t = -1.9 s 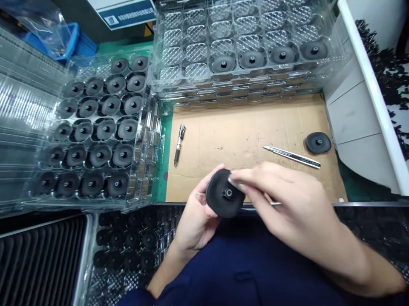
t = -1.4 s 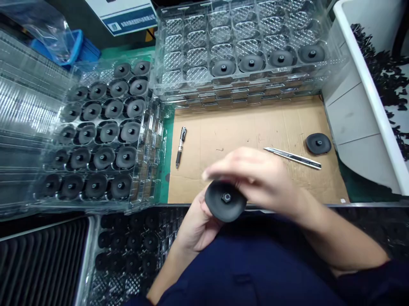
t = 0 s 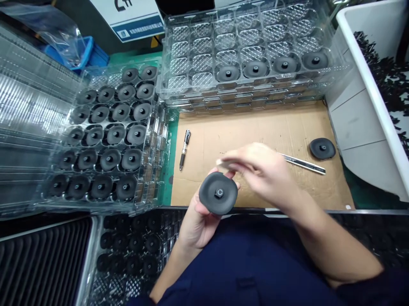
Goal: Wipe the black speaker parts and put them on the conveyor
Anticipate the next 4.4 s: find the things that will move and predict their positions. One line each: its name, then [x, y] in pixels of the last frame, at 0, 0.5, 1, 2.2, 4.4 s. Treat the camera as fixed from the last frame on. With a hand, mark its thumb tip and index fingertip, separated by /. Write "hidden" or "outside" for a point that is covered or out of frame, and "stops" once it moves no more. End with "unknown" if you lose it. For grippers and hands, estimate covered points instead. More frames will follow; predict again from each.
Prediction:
black speaker part: [219, 193] [216, 189] [211, 185] [218, 189] [224, 196]
white wedge sponge: [222, 163] [247, 164] [197, 202] [227, 185] [229, 163]
left hand: [204, 200]/[216, 172] [202, 201]/[213, 170] [213, 196]/[214, 170] [221, 210]/[210, 173] [209, 200]/[225, 173]
right hand: [233, 170]/[219, 167] [247, 169]/[239, 160] [218, 209]/[199, 203] [244, 200]/[228, 192] [240, 167]/[226, 163]

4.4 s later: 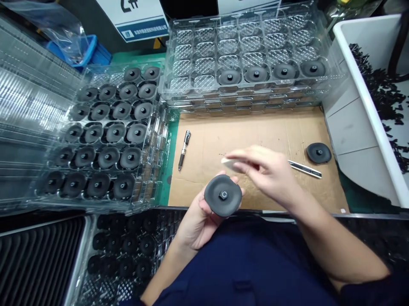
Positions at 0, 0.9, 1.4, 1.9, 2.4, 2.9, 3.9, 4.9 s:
black speaker part: [223, 196] [217, 189] [224, 189] [229, 196] [228, 197] [221, 204] [215, 182] [233, 198]
white wedge sponge: [229, 163] [218, 194] [230, 179] [223, 170] [248, 172] [200, 189] [201, 199] [236, 186]
left hand: [208, 199]/[224, 173] [221, 193]/[215, 170] [221, 191]/[220, 170] [221, 194]/[231, 177] [219, 195]/[231, 176] [211, 191]/[225, 182] [217, 193]/[212, 169] [244, 218]/[206, 168]
right hand: [239, 168]/[225, 163] [221, 196]/[206, 192] [240, 190]/[227, 186] [239, 175]/[223, 173] [251, 175]/[243, 171] [231, 185]/[215, 183] [222, 205]/[203, 198] [246, 180]/[238, 175]

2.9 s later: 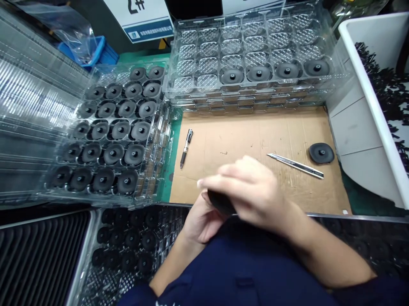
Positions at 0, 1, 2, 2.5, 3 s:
black speaker part: [221, 201] [216, 178] [233, 192] [233, 193] [224, 174]
white wedge sponge: [201, 184] [201, 193] [235, 183] [247, 179] [247, 179]
left hand: [211, 187]/[225, 179] [217, 189]/[213, 166] [243, 214]/[207, 164] [246, 218]/[213, 165] [213, 179]/[220, 178]
right hand: [230, 181]/[215, 179] [221, 200]/[203, 193] [247, 178]/[239, 173] [252, 206]/[252, 198] [232, 157]/[232, 158]

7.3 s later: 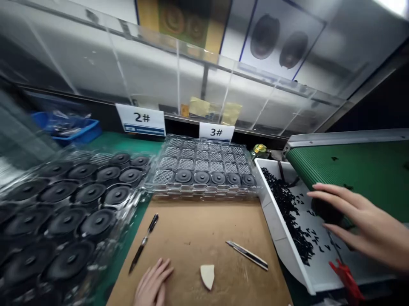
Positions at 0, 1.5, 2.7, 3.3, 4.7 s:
black speaker part: [327, 208] outside [184, 262] stops
white wedge sponge: [208, 275] [208, 275] [196, 250] [199, 243] [220, 271]
left hand: [164, 284]/[174, 271] outside/[209, 281] [183, 262]/[178, 249] [184, 262]/[179, 247] [184, 261]/[177, 245]
right hand: [324, 220]/[311, 194] [210, 284]/[199, 293] [195, 257]/[190, 258] [197, 245]/[193, 246] [220, 266]/[216, 264]

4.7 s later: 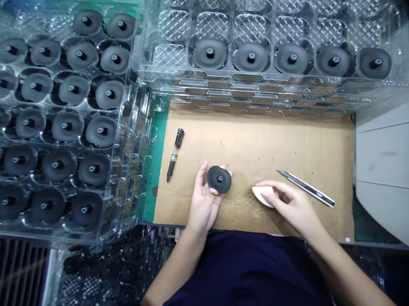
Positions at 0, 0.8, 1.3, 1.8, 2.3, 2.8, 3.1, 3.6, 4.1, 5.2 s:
black speaker part: [219, 179] [234, 203] [267, 233] [262, 250] [262, 240] [245, 239] [253, 248] [294, 272] [295, 246] [280, 258]
white wedge sponge: [263, 196] [246, 255] [313, 254] [274, 268] [276, 214] [257, 251] outside [304, 271] hidden [303, 265]
left hand: [218, 185]/[207, 164] [244, 217]/[232, 182] [274, 254]/[258, 200] [269, 255]/[260, 211] [252, 259]/[252, 198] [252, 245]/[239, 203] [260, 267]/[246, 210] [289, 274]/[290, 243] [287, 258]/[290, 213] [276, 263]/[278, 229]
right hand: [264, 192]/[257, 187] [253, 233]/[234, 225] [297, 247]/[277, 237] [293, 245]/[262, 236] [272, 213]/[263, 205] [258, 255]/[238, 245] [280, 285]/[261, 277] [312, 258]/[287, 253] [285, 212]/[275, 208] [296, 257]/[269, 249]

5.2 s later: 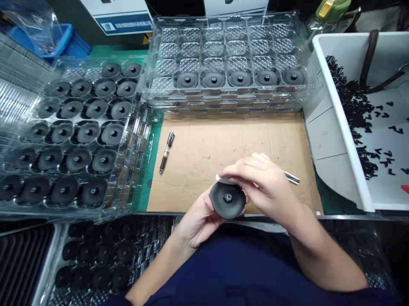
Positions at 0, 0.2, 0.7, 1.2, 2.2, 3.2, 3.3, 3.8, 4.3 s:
black speaker part: [228, 199] [222, 197] [216, 194] [211, 189] [215, 185] [227, 196] [225, 210] [227, 200] [226, 197]
white wedge sponge: [224, 179] [217, 175] [243, 187] [247, 183] [239, 174] [237, 188] [237, 183] [238, 164] [253, 169]
left hand: [220, 195]/[231, 185] [211, 197]/[227, 185] [198, 196]/[219, 176] [201, 191]/[214, 173] [209, 187]/[215, 172] [229, 206]/[223, 180] [233, 206]/[229, 189] [229, 202]/[230, 182] [222, 200]/[230, 180]
right hand: [229, 186]/[215, 186] [230, 178]/[216, 175] [241, 183]/[237, 178] [245, 181]/[238, 176] [237, 183]/[232, 169] [240, 197]/[228, 189] [236, 196]/[219, 193] [244, 171]/[232, 167] [253, 179]/[245, 167]

